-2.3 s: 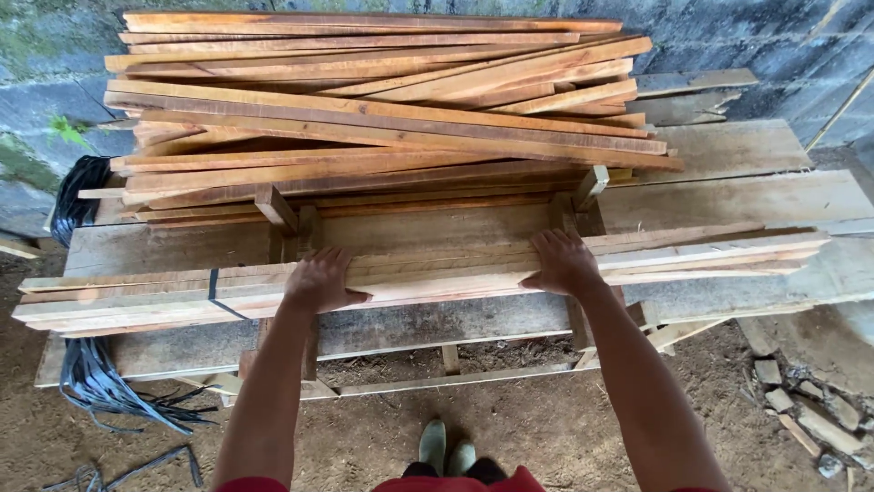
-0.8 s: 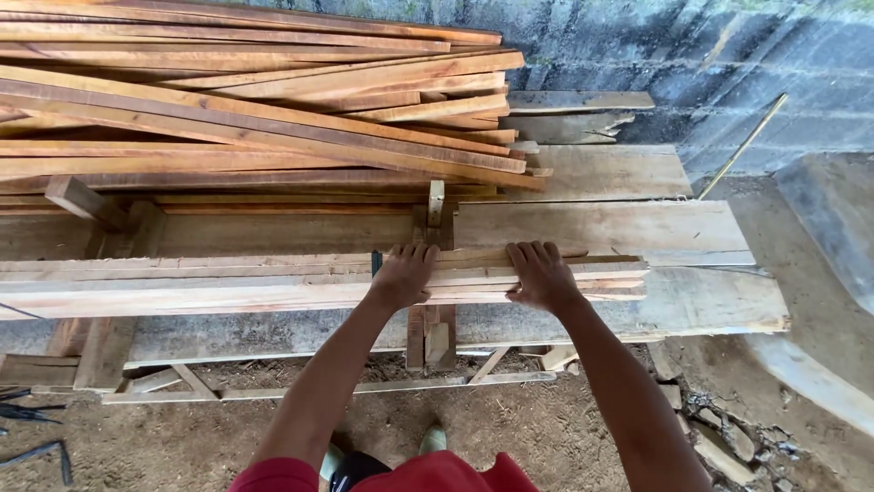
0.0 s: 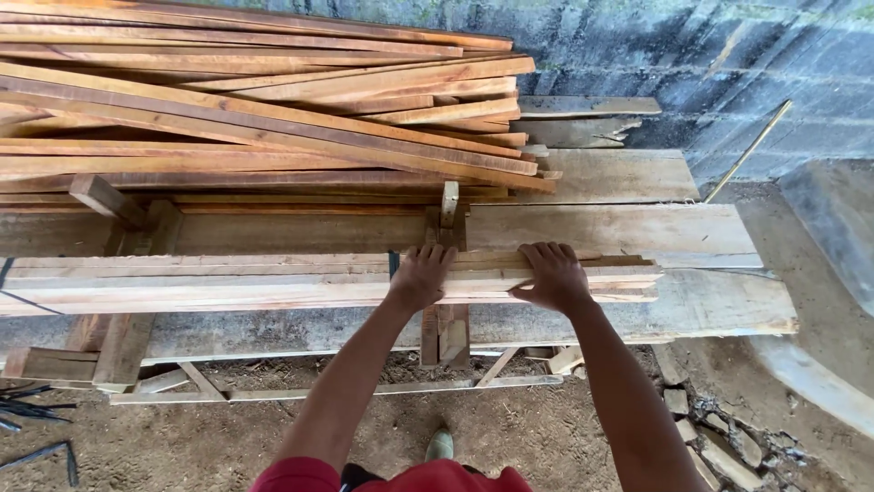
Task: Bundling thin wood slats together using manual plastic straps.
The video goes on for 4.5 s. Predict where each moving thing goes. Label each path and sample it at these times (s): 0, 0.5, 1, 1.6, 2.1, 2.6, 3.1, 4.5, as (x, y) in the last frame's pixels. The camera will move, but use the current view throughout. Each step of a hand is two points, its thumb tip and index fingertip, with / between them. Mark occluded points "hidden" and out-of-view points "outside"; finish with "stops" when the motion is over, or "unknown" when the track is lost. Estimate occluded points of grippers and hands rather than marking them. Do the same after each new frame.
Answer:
strapped bundle of pale wood slats: (232, 282) (243, 287) (266, 284) (249, 276) (260, 276) (242, 281) (232, 281) (219, 280)
left hand: (437, 288)/(449, 249) (394, 306)/(404, 247) (235, 310)/(234, 241) (235, 298)/(221, 250) (236, 302)/(221, 252) (168, 298)/(177, 245) (53, 310)/(48, 251) outside
right hand: (515, 290)/(520, 249) (461, 280)/(476, 251) (329, 302)/(332, 245) (341, 292)/(349, 250) (332, 285)/(339, 250) (246, 281)/(261, 250) (134, 306)/(141, 250) (154, 301)/(123, 251)

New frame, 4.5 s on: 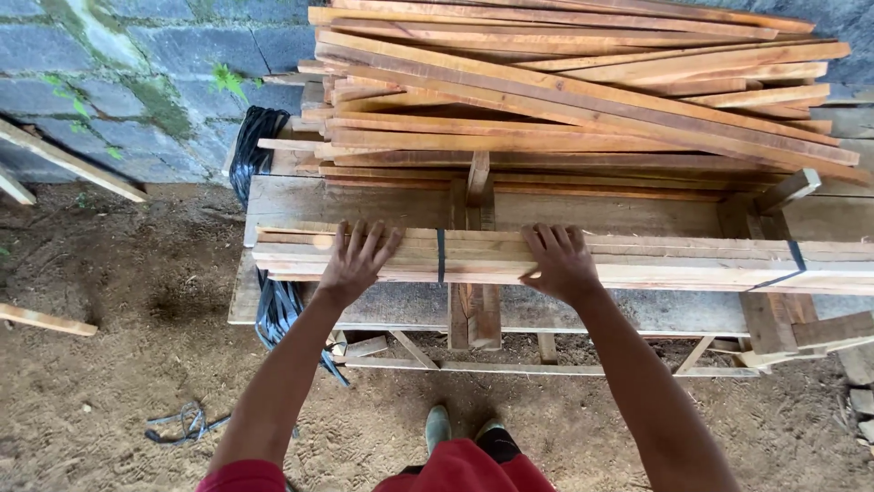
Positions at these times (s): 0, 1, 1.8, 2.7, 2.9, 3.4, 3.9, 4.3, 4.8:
strapped bundle of pale wood slats: (649, 262) (660, 271) (614, 261) (615, 259) (613, 262) (614, 271) (612, 240) (614, 243) (600, 240)
left hand: (368, 274)/(395, 230) (447, 276)/(438, 234) (582, 281)/(585, 224) (561, 279)/(567, 232) (569, 282)/(571, 234) (563, 288)/(562, 246) (560, 247)/(561, 223) (570, 255)/(567, 220) (605, 270)/(617, 218)
right hand: (528, 276)/(525, 228) (532, 277)/(528, 232) (699, 285)/(713, 226) (710, 280)/(715, 233) (709, 281)/(713, 237) (720, 293)/(718, 248) (698, 258)/(700, 228) (684, 276)/(699, 231) (629, 264)/(627, 219)

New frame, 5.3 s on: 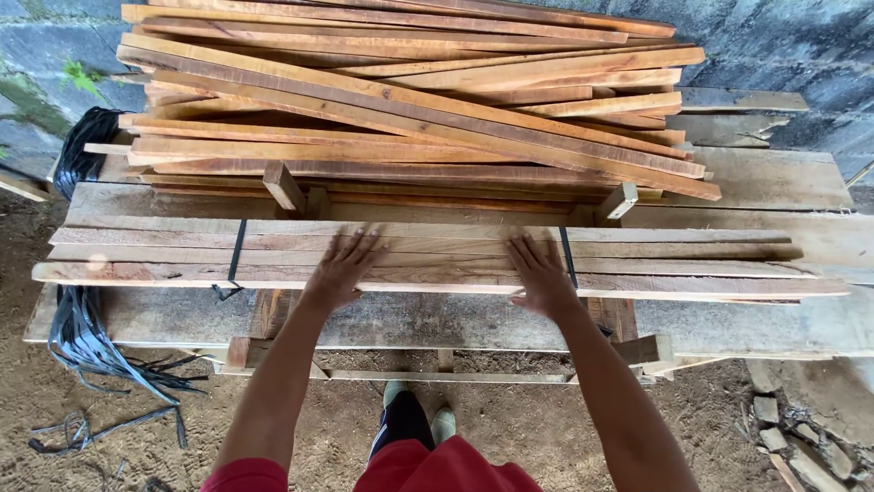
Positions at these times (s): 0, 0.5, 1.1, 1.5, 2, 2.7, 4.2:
left hand: (358, 290)/(390, 242) (365, 284)/(394, 235) (393, 265)/(389, 225) (385, 242)/(369, 209) (384, 244)/(368, 210) (381, 246)/(369, 215) (622, 297)/(649, 253)
right hand: (516, 298)/(505, 241) (515, 290)/(505, 238) (500, 275)/(507, 229) (495, 254)/(522, 216) (495, 257)/(522, 217) (496, 254)/(526, 216) (651, 250)/(663, 228)

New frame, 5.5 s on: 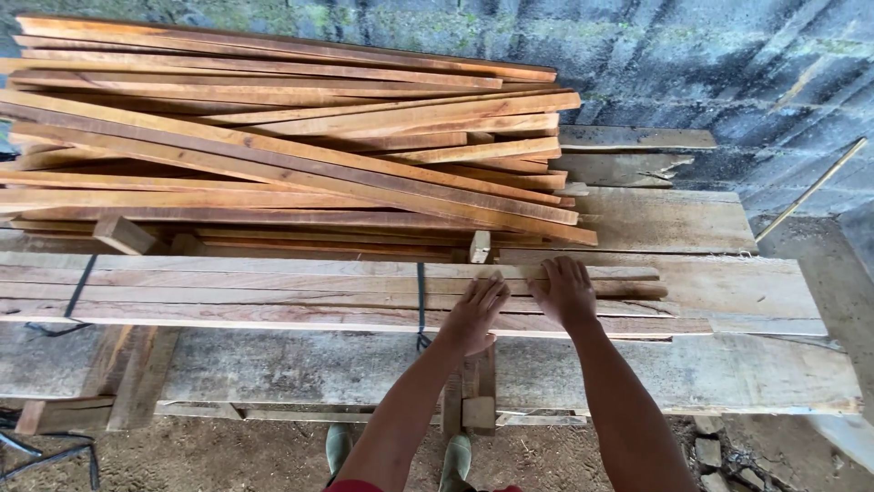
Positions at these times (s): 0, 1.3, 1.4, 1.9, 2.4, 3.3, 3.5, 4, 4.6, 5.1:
strapped bundle of pale wood slats: (287, 294) (296, 290) (300, 292) (288, 290) (295, 293) (293, 265) (294, 267) (290, 268) (296, 264) (297, 266)
left hand: (491, 339)/(508, 293) (265, 329)/(265, 271) (267, 330)/(267, 272) (277, 325)/(262, 275) (259, 296)/(264, 280) (233, 281)/(242, 247) (240, 282)/(243, 249) (287, 289)/(293, 237) (215, 286)/(204, 244) (213, 287)/(202, 243)
right hand: (532, 287)/(546, 265) (361, 292)/(389, 259) (363, 292)/(391, 260) (333, 325)/(358, 281) (383, 321)/(362, 284) (379, 284)/(388, 247) (380, 283)/(393, 263) (346, 288)/(331, 233) (384, 286)/(396, 237) (386, 287)/(397, 239)

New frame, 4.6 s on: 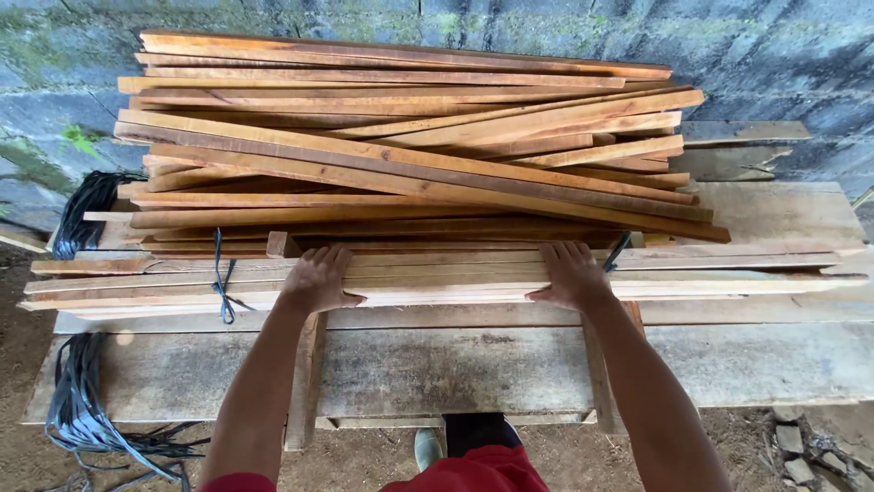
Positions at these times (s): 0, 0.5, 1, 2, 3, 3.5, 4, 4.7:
strapped bundle of pale wood slats: (440, 277) (443, 279) (445, 281) (436, 280) (436, 350) (431, 330) (439, 311) (431, 305)
left hand: (358, 300)/(348, 259) (361, 302)/(350, 259) (361, 304)/(353, 255) (394, 300)/(380, 259) (384, 377)/(372, 323) (388, 341)/(382, 289) (390, 304)/(375, 268) (373, 300)/(373, 276)
right hand: (528, 298)/(541, 248) (530, 299)/(543, 250) (520, 297)/(539, 247) (519, 300)/(540, 256) (527, 370)/(545, 329) (519, 337)/(533, 289) (519, 305)/(533, 272) (537, 294)/(539, 279)

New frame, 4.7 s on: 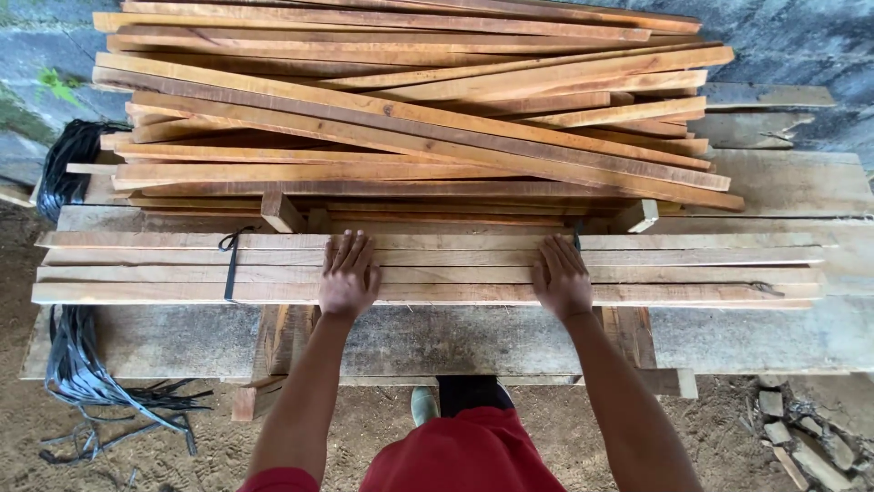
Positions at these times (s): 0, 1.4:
left hand: (371, 263)/(372, 239) (385, 299)/(389, 297)
right hand: (537, 260)/(540, 244) (495, 217)/(525, 235)

